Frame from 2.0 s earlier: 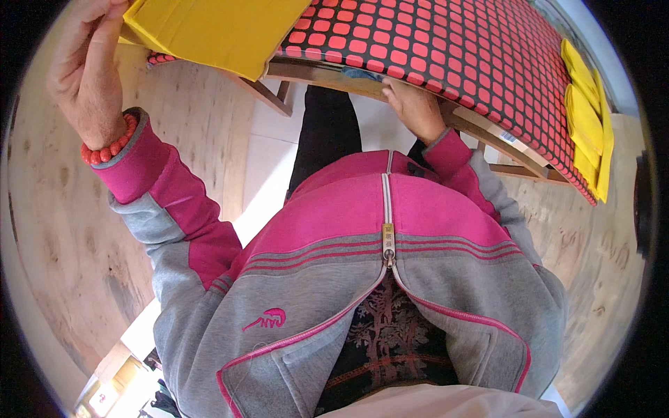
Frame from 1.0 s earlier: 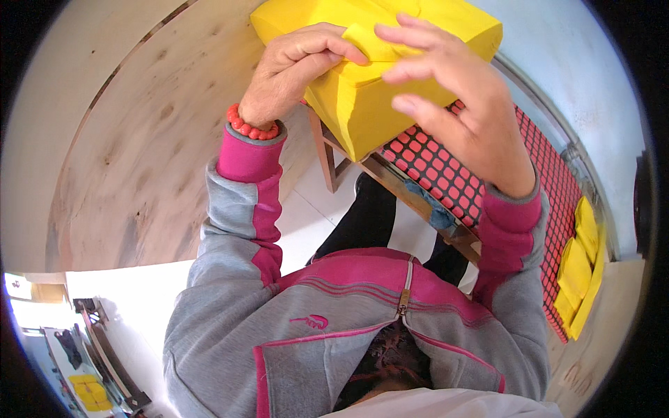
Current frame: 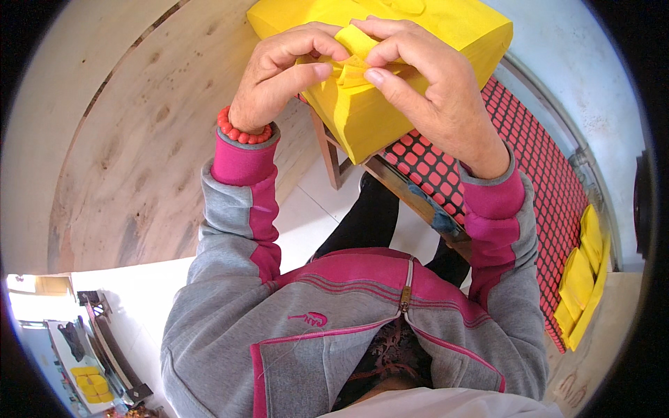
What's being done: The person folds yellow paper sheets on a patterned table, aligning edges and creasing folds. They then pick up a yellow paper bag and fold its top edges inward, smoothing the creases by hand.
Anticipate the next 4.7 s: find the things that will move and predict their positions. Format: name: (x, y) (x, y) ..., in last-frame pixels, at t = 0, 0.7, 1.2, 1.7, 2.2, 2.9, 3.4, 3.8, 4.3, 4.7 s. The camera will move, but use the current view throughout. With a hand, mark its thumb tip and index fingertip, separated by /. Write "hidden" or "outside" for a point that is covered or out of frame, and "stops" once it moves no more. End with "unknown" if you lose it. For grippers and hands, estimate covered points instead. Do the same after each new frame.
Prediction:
left hand: (319, 69)/(339, 65) (324, 50)/(323, 41) (320, 66)/(335, 60) (329, 53)/(327, 45) (339, 60)/(321, 47) (320, 53)/(338, 57) (328, 66)/(336, 61) (331, 56)/(328, 48) (319, 57)/(339, 55) (322, 64)/(337, 58)
right hand: (379, 71)/(380, 64) (373, 76)/(374, 60) (375, 68)/(378, 61) (370, 84)/(376, 64) (380, 84)/(394, 71) (374, 80)/(372, 63) (370, 77)/(375, 62) (375, 84)/(383, 63) (374, 68)/(375, 60) (370, 75)/(377, 62)

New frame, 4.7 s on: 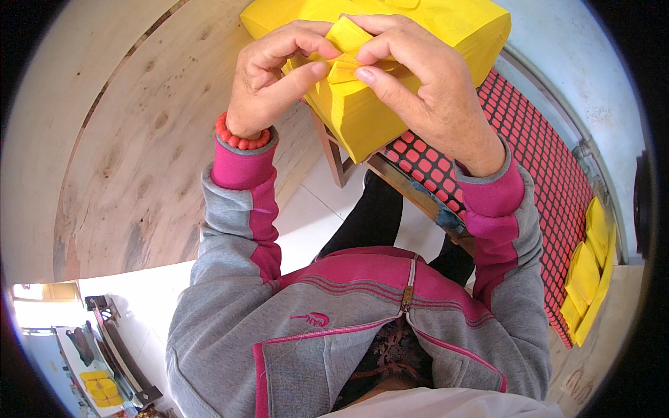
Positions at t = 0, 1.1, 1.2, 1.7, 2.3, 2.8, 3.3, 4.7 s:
left hand: (316, 64)/(331, 57) (310, 68)/(331, 60) (311, 68)/(332, 60) (310, 70)/(331, 60) (325, 58)/(321, 49) (312, 59)/(332, 57) (311, 75)/(326, 64) (340, 59)/(335, 28)
right hand: (365, 74)/(371, 60) (364, 75)/(367, 61) (366, 69)/(364, 56) (363, 73)/(370, 63) (365, 73)/(372, 55) (362, 72)/(368, 63) (364, 73)/(371, 63) (370, 58)/(372, 46)

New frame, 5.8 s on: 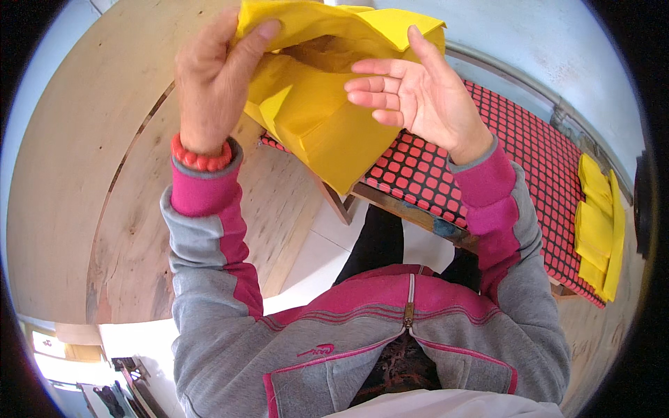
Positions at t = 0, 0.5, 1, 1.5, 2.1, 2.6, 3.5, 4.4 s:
bunch of flat yellow bags: (334, 44) (440, 134) (486, 171) (490, 175) (486, 174) (485, 173) (484, 174) (490, 173)
left hand: (265, 34)/(269, 18) (497, 240)/(514, 229) (519, 244)/(523, 240) (523, 172)/(529, 162) (498, 165)/(502, 146) (495, 151)/(497, 126) (498, 164)/(496, 123) unknown
right hand: (404, 36)/(353, 62) (505, 98)/(487, 83) (522, 140)/(518, 136) (524, 139)/(520, 136) (525, 145)/(526, 145) (526, 146)/(529, 147) (525, 126)/(531, 121) (499, 136)/(498, 122)

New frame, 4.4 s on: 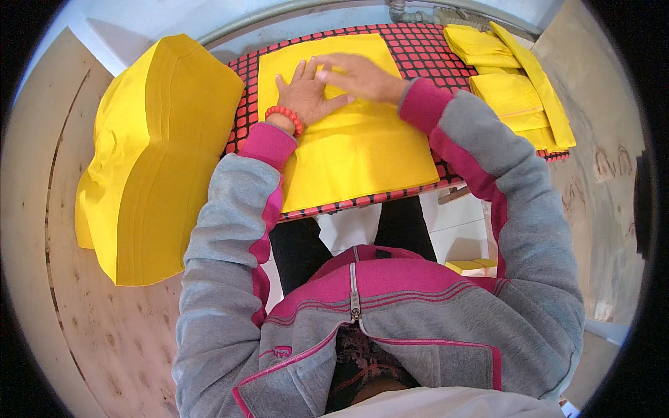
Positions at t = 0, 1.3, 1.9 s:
right hand: (325, 79)/(321, 63) (343, 84)/(335, 66) (336, 84)/(327, 69)

